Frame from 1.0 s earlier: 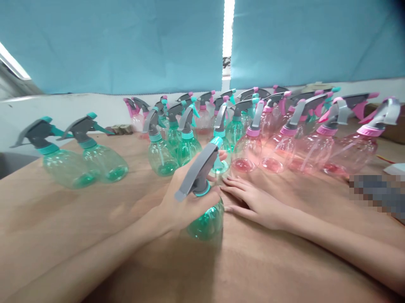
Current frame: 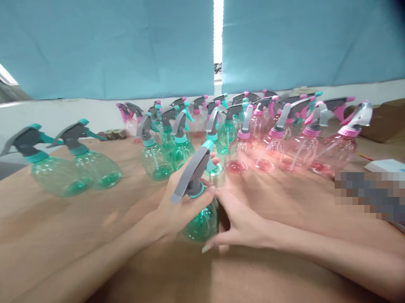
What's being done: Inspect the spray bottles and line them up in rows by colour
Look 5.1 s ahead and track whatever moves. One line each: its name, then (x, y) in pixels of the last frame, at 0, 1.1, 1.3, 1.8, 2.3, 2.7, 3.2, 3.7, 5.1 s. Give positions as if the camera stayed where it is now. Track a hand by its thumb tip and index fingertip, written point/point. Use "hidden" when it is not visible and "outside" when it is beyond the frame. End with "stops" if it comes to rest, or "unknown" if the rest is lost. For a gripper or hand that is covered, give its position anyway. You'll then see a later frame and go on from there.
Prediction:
left hand: (213, 188)/(215, 156) (215, 195)/(225, 164) (216, 193)/(217, 165) (208, 189)/(209, 168) (205, 192)/(204, 180) (203, 191)/(209, 176) (209, 182)/(214, 163) stops
right hand: (205, 259)/(197, 188) (209, 256)/(193, 187) (215, 255)/(194, 190) (224, 230)/(208, 191) (223, 227)/(209, 191) (224, 227)/(209, 191) (220, 208)/(209, 191) stops

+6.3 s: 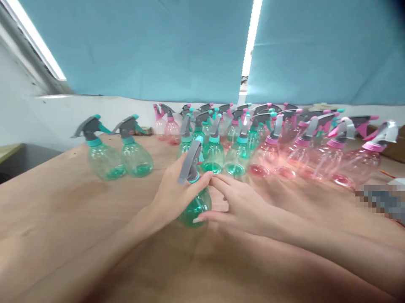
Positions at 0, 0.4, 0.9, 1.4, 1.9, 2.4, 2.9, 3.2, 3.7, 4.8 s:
green spray bottle with grey trigger head: (194, 192) (163, 177) (160, 159) (161, 158) (161, 153) stops
green spray bottle with grey trigger head: (185, 144) (185, 144) (185, 144) (185, 144) (185, 144) (186, 154) (187, 183) (213, 211) (240, 199) (245, 191)
left hand: (208, 173)/(204, 164) (147, 165)/(140, 150) (152, 185)/(153, 182) (153, 187)/(155, 186) (156, 189)/(158, 187) (168, 191)/(170, 187) (182, 179)/(171, 160) (233, 182)/(224, 160) (248, 176)/(254, 161) (252, 178)/(258, 160)
right hand: (198, 219)/(199, 186) (151, 190)/(158, 166) (151, 167)/(160, 140) (153, 164)/(164, 138) (188, 159)/(193, 150) (180, 156)/(190, 150) (182, 188)/(193, 178) (204, 223)/(217, 198) (252, 226)/(242, 194) (252, 210)/(241, 187)

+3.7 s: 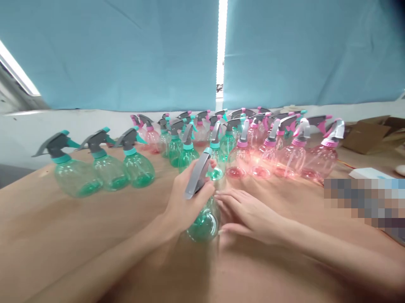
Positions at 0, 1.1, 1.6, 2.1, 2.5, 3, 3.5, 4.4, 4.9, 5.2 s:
green spray bottle with grey trigger head: (202, 207) (206, 197) (204, 201) (205, 198) (204, 198) (205, 199) (204, 199) (203, 201) (202, 202) (205, 199)
left hand: (210, 183)/(216, 168) (214, 185)/(219, 167) (210, 184)/(213, 180) (213, 185)/(221, 167) stops
right hand: (219, 232)/(214, 200) (225, 215)/(217, 193) (225, 215)/(217, 193) stops

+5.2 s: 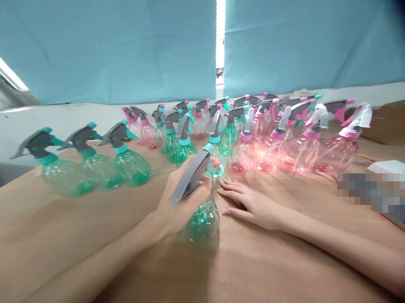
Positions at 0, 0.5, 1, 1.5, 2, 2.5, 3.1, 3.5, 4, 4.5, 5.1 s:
left hand: (210, 187)/(215, 169) (211, 185)/(214, 160) (216, 187)/(219, 158) (213, 189)/(216, 161) (216, 187)/(219, 158) (214, 187)/(218, 159) (212, 187)/(213, 167) (216, 187)/(217, 155) stops

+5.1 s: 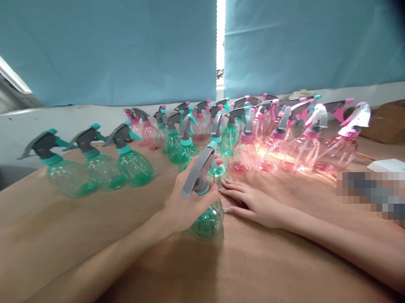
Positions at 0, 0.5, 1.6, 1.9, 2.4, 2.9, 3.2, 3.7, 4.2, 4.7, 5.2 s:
left hand: (216, 184)/(219, 158) (216, 187)/(221, 165) (214, 184)/(218, 157) (214, 184)/(217, 156) (214, 183)/(217, 157) (216, 184)/(218, 156) (215, 184)/(218, 156) (214, 184)/(221, 160) (214, 186)/(217, 171) (216, 187)/(224, 165) (217, 183)/(219, 155)

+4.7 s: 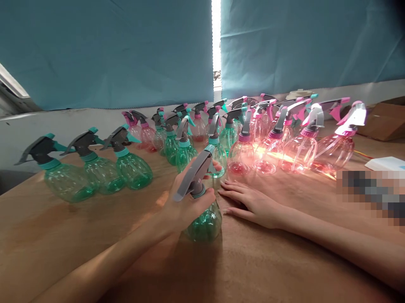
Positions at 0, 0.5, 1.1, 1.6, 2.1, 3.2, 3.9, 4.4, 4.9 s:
green spray bottle with grey trigger head: (202, 206) (204, 205) (204, 205) (203, 204) (204, 205) hidden (206, 207) (183, 210) (147, 200)
left hand: (214, 189)/(222, 166) (215, 185)/(216, 157) stops

